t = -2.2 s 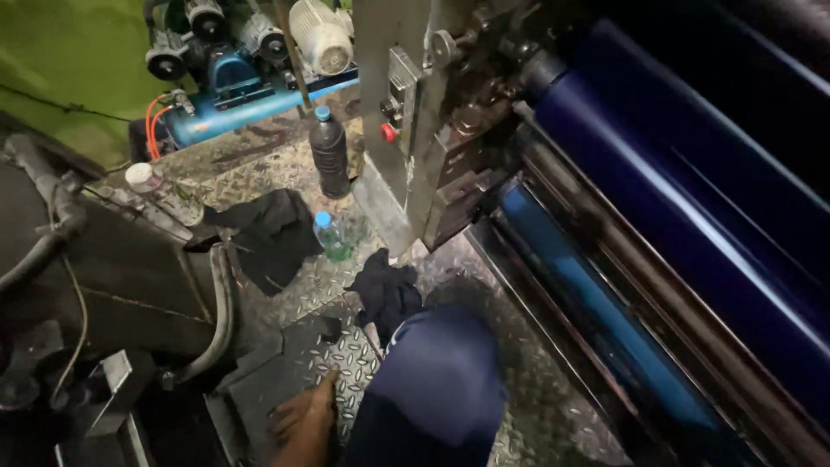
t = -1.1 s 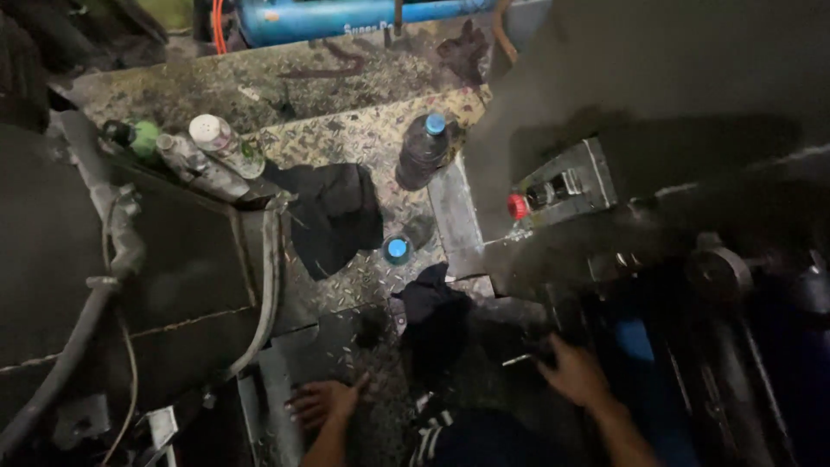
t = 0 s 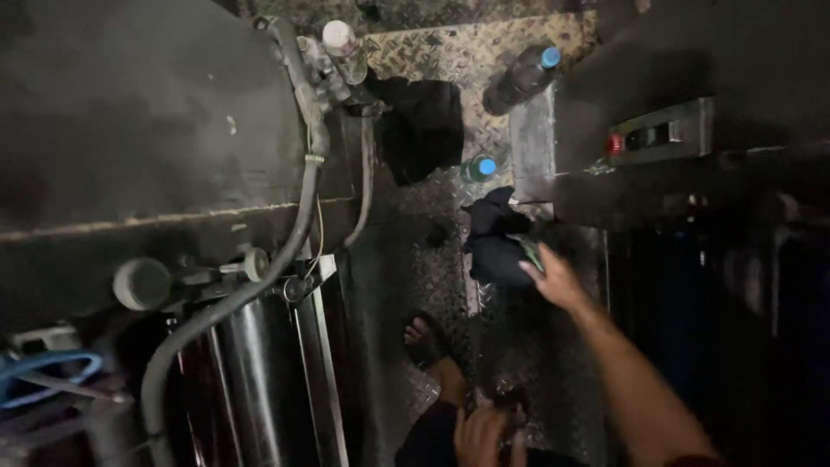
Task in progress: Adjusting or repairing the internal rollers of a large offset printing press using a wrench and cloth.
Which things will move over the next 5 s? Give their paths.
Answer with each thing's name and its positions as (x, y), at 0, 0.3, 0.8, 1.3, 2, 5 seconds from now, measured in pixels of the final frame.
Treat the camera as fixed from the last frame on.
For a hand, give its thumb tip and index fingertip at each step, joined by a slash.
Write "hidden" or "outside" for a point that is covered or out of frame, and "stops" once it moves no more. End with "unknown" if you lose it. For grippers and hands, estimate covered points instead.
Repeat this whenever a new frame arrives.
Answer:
metal wrench: (527, 250) (533, 237) (514, 236) (513, 266) (551, 271) (411, 193)
dark sponge: (499, 259) (503, 248) (493, 254) (489, 289) (523, 284) (387, 202)
left hand: (511, 423)/(507, 409) (538, 407)/(521, 399) (505, 403)/(496, 402) (491, 429)/(482, 425) (487, 420)/(476, 419) unknown
right hand: (524, 262)/(536, 242) (530, 255)/(544, 233) (517, 260)/(528, 223) (508, 284)/(515, 253) (546, 289)/(566, 260) (403, 208)/(427, 201)

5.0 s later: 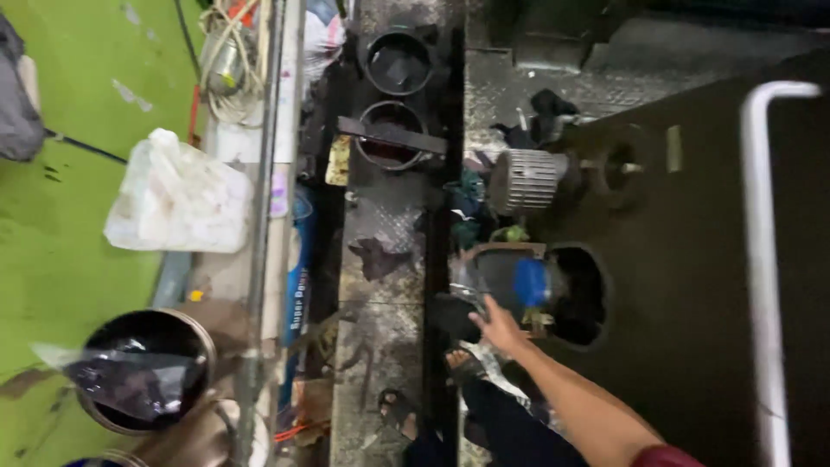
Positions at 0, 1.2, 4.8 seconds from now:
metal wrench: (469, 298) (358, 320) (548, 319)
dark sponge: (454, 315) (351, 332) (565, 295)
right hand: (471, 316)/(484, 297) (368, 344)/(368, 319) (547, 304)/(546, 306)

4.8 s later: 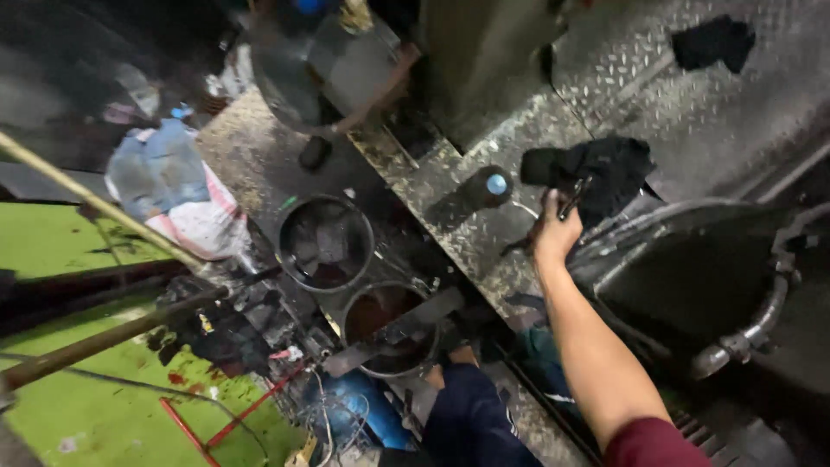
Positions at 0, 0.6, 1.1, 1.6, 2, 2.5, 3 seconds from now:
metal wrench: (571, 198) (578, 134) (488, 247) (446, 257) (508, 336) (534, 401) (809, 350)
dark sponge: (546, 167) (554, 119) (491, 224) (410, 356) (628, 280) stops
flat metal strip: (393, 332) (393, 332) (393, 332) (393, 332) (354, 319) (461, 357) hidden
right hand: (549, 190)/(554, 190) (557, 135)/(554, 139) (476, 252)/(482, 253) (440, 264)/(449, 254) (498, 338)/(505, 333) (525, 403)/(531, 398) (796, 338)/(783, 318)

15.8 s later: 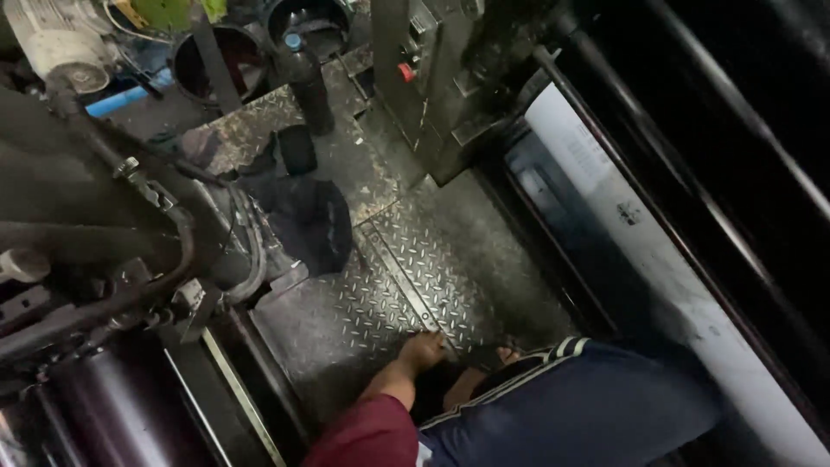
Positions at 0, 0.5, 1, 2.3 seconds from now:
small black rag: hidden (348, 263) (336, 200) (336, 200)
left hand: (445, 344)/(446, 334) (383, 265)/(372, 257) (398, 223)/(399, 222) (421, 219)/(419, 214)

